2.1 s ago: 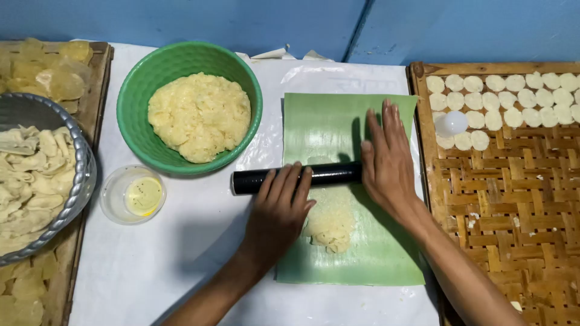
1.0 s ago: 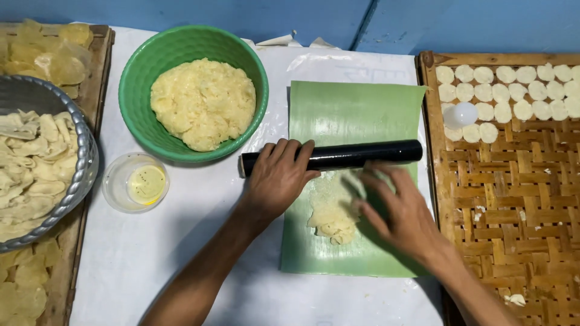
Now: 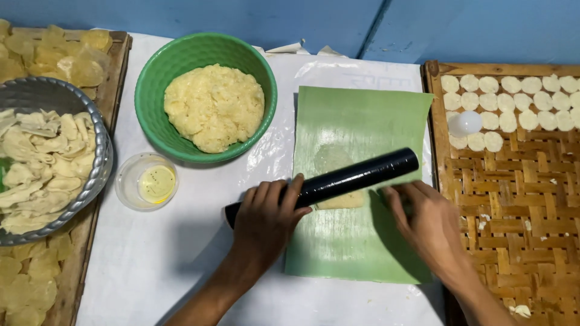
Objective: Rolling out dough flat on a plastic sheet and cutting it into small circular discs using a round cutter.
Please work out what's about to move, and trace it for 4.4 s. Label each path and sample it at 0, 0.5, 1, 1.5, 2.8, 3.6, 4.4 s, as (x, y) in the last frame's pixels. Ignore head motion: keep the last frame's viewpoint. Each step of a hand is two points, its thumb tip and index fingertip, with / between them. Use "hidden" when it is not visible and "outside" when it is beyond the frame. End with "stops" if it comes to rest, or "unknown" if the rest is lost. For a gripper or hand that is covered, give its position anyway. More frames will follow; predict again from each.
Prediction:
black rolling pin: (323, 187) (334, 197) (335, 189) (335, 182) (337, 169) (339, 149) (326, 183)
green leaf-like sheet: (359, 185) (359, 185) (359, 185) (359, 185) (359, 185) (357, 193) (351, 221)
left hand: (312, 208)/(299, 177) (324, 200)/(312, 166) (328, 197)/(314, 163) (329, 175)/(313, 139) (328, 185)/(319, 153) (316, 142)/(302, 119) (312, 199)/(310, 171)
right hand: (389, 192)/(391, 188) (361, 188)/(362, 153) (360, 191)/(365, 155) (357, 166)/(365, 132) (357, 180)/(366, 144) (354, 107)/(354, 99) (359, 137)/(349, 121)

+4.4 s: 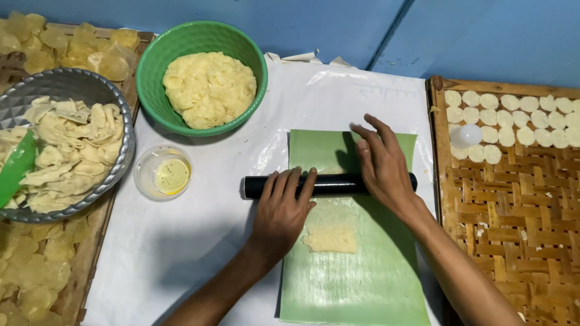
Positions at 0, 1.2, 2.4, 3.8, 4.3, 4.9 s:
black rolling pin: (329, 185) (332, 194) (327, 156) (339, 202) (335, 171) (335, 157)
left hand: (315, 200)/(314, 171) (326, 195)/(311, 159) (322, 169)/(314, 141) (324, 236)/(322, 203) (336, 174)/(315, 136) (333, 136)/(316, 108)
right hand: (363, 142)/(354, 127) (355, 194)/(361, 160) (351, 131)/(359, 106) (367, 225)/(376, 194) (357, 161)/(366, 130) (356, 134)/(366, 103)

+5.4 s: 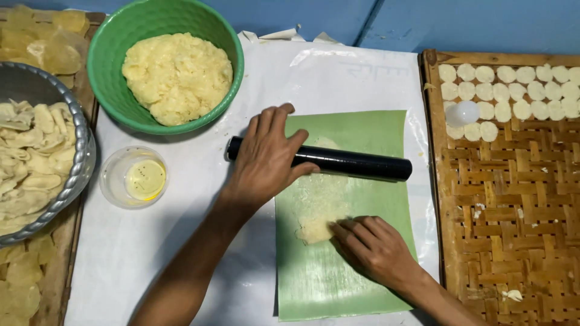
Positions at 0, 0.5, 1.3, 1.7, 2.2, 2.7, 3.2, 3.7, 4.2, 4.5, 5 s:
black rolling pin: (320, 159) (330, 108) (324, 180) (322, 159) (321, 149) (319, 173) (316, 161) (312, 138) (308, 139) (307, 161) (314, 178)
green leaf-like sheet: (344, 213) (344, 213) (344, 213) (344, 213) (344, 213) (344, 213) (344, 213) (344, 213) (344, 213) (328, 230) (319, 241)
flattened piece of dough: (323, 199) (340, 168) stops
left hand: (318, 169)/(300, 138) (319, 132)/(296, 111) (320, 189)/(310, 159) (318, 140)/(302, 105) (320, 110)/(293, 72) (319, 189)/(317, 158) (327, 177)/(327, 145) (323, 114)/(304, 84) (324, 160)/(309, 130) (311, 176)/(308, 148) (329, 183)/(314, 145)
right hand: (337, 241)/(331, 222) (379, 172)/(377, 164) (374, 176)/(378, 139) (366, 128)/(371, 96) (362, 98)/(373, 73) (369, 144)/(372, 113) (356, 159)/(356, 128) (343, 103)/(342, 75) (373, 64)/(357, 58) (413, 99)/(371, 110) (355, 191)/(364, 155)

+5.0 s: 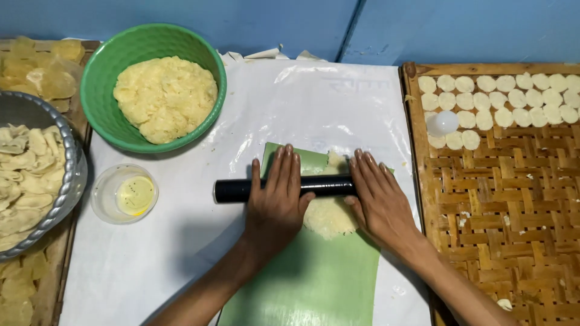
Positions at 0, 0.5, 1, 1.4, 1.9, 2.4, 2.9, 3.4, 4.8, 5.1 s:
black rolling pin: (302, 187) (305, 170) (299, 143) (290, 126) (278, 123) (288, 132) (290, 196) (296, 192) (301, 204) (311, 209)
small dough scrap: hidden hidden hidden hidden (323, 121) (320, 183) hidden hidden hidden hidden
left hand: (316, 191)/(298, 155) (318, 155)/(293, 115) (310, 121)/(283, 87) (293, 143)/(279, 110) (269, 131)/(258, 119) (279, 146)/(266, 128) (295, 211)/(287, 180) (309, 194)/(290, 156) (302, 216)/(287, 191) (303, 221)/(299, 198)
right hand: (343, 197)/(349, 161) (341, 152)/(344, 118) (334, 110)/(345, 85) (391, 98)/(387, 86) (332, 128)/(334, 118) (330, 186)/(326, 176) (354, 190)/(346, 173) (333, 173)/(333, 145) (343, 182)/(348, 142) (347, 211)/(348, 181)

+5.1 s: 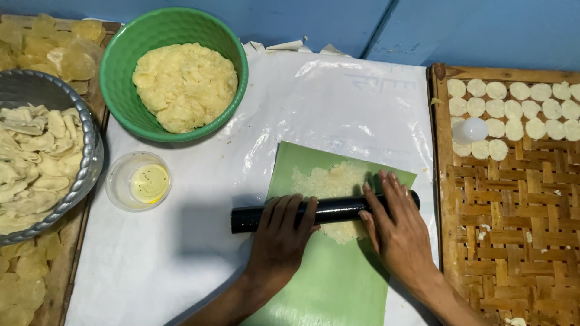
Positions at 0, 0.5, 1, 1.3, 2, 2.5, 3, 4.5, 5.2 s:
black rolling pin: (325, 210) (327, 197) (324, 190) (323, 172) (312, 176) (317, 176) (308, 141) (296, 113) (297, 113)
left hand: (317, 222)/(314, 199) (333, 215)/(312, 171) (301, 209)/(320, 184) (333, 186)/(313, 144) (318, 201)/(309, 166) (317, 194)/(303, 157) (295, 164)/(278, 128) (287, 130)/(265, 112) (291, 128)/(265, 113)
right hand: (363, 216)/(367, 185) (354, 201)/(364, 158) (355, 193)/(359, 173) (345, 161)/(347, 131) (372, 84)/(361, 74) (348, 183)/(351, 150) (331, 99)/(344, 77) (345, 147)/(338, 132) (372, 233)/(364, 216)

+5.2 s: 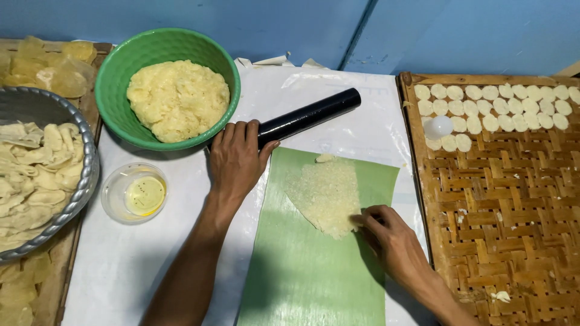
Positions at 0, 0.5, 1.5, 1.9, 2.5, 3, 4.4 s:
black rolling pin: (285, 126) (283, 126) (303, 112) (298, 111) (283, 114) (284, 117) (290, 113)
green leaf-like sheet: (318, 245) (324, 238) (344, 213) stops
left hand: (280, 139)/(254, 127) (277, 143)/(255, 126) (276, 148)/(269, 131) (266, 149)/(261, 142) (271, 130)/(252, 137) (260, 144)/(252, 144) (257, 150)/(255, 146)
right hand: (362, 232)/(353, 216) (385, 174)/(389, 165) (226, 98)/(237, 87) (219, 99)/(233, 78) (182, 114)/(186, 110) (191, 108)/(192, 106) (215, 95)/(217, 77)

